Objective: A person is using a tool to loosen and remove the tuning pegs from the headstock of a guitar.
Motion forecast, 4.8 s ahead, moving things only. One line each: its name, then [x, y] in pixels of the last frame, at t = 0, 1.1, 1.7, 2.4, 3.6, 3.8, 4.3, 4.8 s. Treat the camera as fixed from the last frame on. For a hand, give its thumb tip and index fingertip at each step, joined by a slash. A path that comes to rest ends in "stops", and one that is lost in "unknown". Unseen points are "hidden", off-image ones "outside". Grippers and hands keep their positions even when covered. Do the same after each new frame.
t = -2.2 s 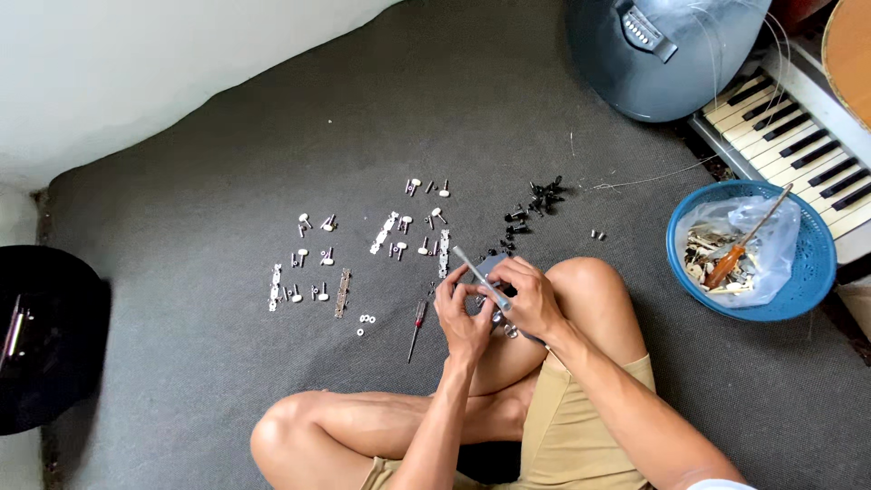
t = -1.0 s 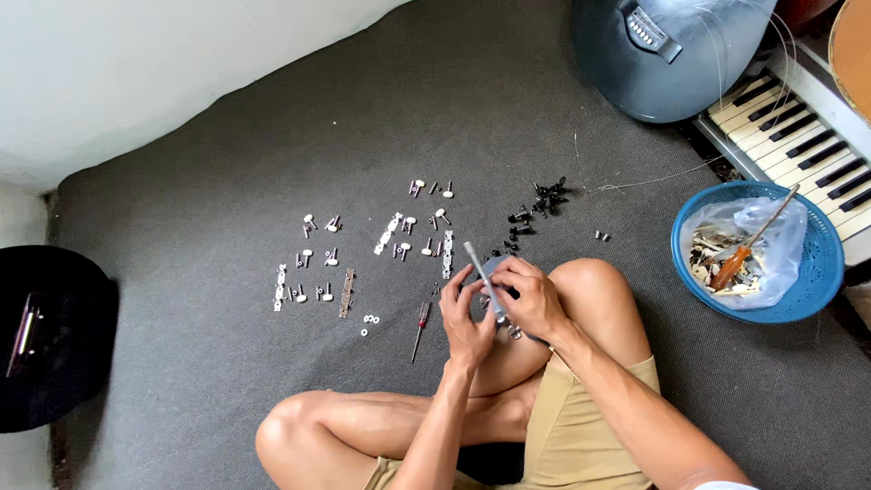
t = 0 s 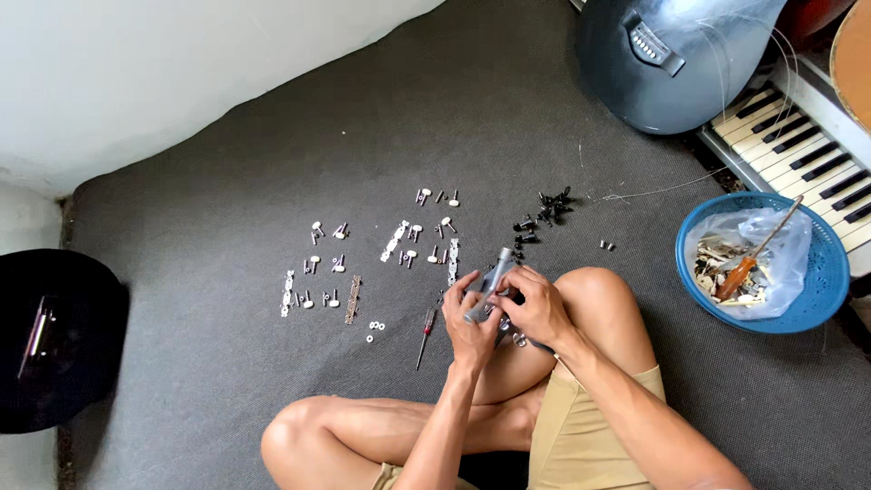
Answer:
silver T-shaped socket wrench: [490, 287] [489, 288] [492, 288] [490, 287] [490, 287] [488, 287] [492, 284] [540, 252]
left hand: [496, 303]/[487, 305] [497, 303]/[490, 301] [499, 301]/[489, 303] [500, 304]/[493, 303] [500, 306]/[495, 302] [496, 304]/[490, 300] [481, 305]/[463, 291] [487, 303]/[485, 296]
right hand: [490, 298]/[499, 293] [490, 298]/[499, 293] [488, 297]/[501, 295] [492, 299]/[497, 294] [488, 296]/[498, 294] [493, 299]/[495, 296] [489, 293]/[491, 296] [532, 261]/[530, 267]

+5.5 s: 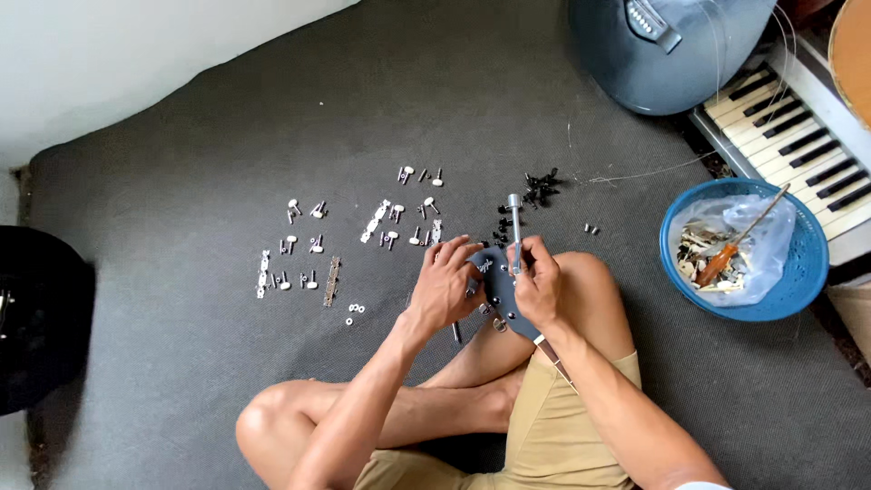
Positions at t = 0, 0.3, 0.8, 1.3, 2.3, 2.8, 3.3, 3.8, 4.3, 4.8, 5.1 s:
silver T-shaped socket wrench: [517, 234] [523, 238] [511, 275] [624, 208] [603, 219] [501, 251] [491, 258] [474, 268] [467, 263] stops
guitar with black headstock and brown fretboard: [505, 293] [505, 293] [505, 293] [505, 293] [507, 292] [487, 303] [465, 303] [470, 307] [469, 317] [462, 316] [473, 309]
small metal tuner bushing: [472, 268] [468, 260] [464, 264] hidden hidden [602, 228] stops
left hand: [482, 286]/[475, 280] [470, 265]/[469, 266] [481, 270]/[481, 265] [419, 294]/[422, 290] [479, 290]/[484, 282] [462, 294]/[464, 279] [468, 270]/[466, 251] [486, 280]/[482, 277] [484, 282]/[482, 278] [476, 283]/[478, 279] [487, 281]/[485, 280]
right hand: [514, 249]/[512, 258] [507, 252]/[509, 253] [483, 274]/[482, 265] [608, 218]/[618, 231] [598, 218]/[595, 203] [494, 257]/[493, 245] [486, 264]/[486, 252] [481, 274]/[486, 276] [476, 277]/[486, 275] [476, 283]/[487, 288] [487, 274]/[496, 276]

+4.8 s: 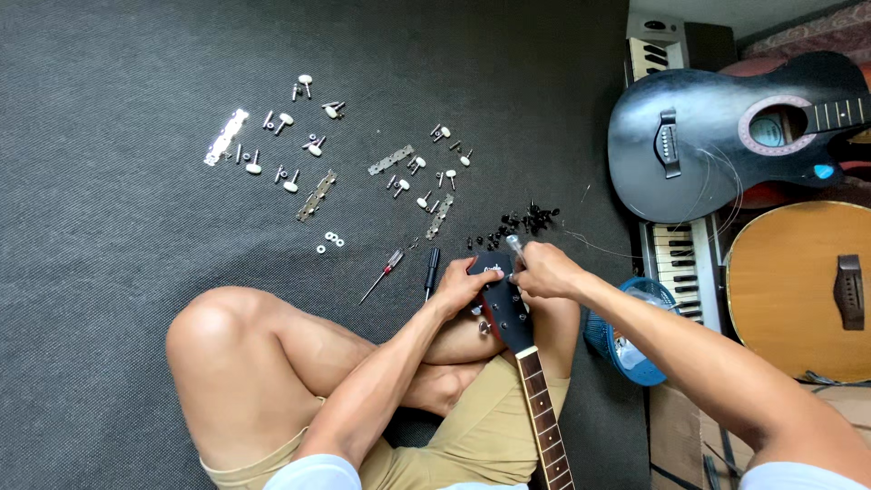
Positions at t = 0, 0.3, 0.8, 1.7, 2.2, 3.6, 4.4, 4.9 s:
silver T-shaped socket wrench: [517, 253] [507, 255] [502, 252] [500, 255] [502, 258] [532, 293] [538, 268] [540, 268]
guitar with black headstock and brown fretboard: [504, 304] [506, 300] [524, 309] [529, 312] [533, 313] [559, 322] stops
left hand: [505, 276]/[495, 272] [502, 277]/[492, 274] [504, 277]/[491, 273] [505, 279]/[491, 273] [512, 282]/[498, 275] [512, 284]/[507, 244] [524, 286]/[529, 278] [518, 287]/[528, 276]
right hand: [515, 278]/[525, 287] [518, 273]/[523, 279] [504, 274]/[511, 271] [508, 275]/[505, 267] [511, 280]/[511, 273] [549, 292]/[499, 264] [577, 277]/[575, 282] [533, 267]/[533, 279]

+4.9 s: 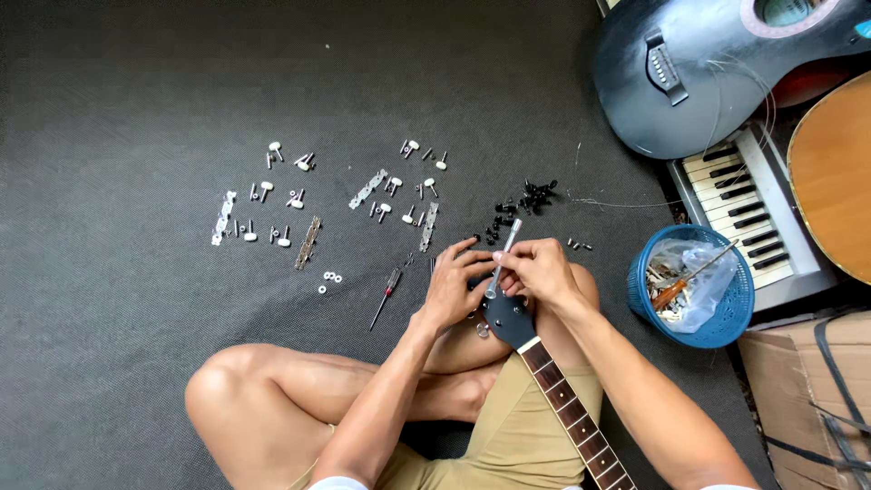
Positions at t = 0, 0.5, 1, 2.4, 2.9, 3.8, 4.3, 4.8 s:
left hand: [492, 280]/[499, 267] [494, 279]/[483, 267] [493, 280]/[480, 270] [501, 279]/[502, 271] stops
right hand: [496, 258]/[500, 270] [500, 260]/[502, 273] [498, 262]/[504, 276] [558, 272]/[552, 268] [498, 272]/[504, 273] stops

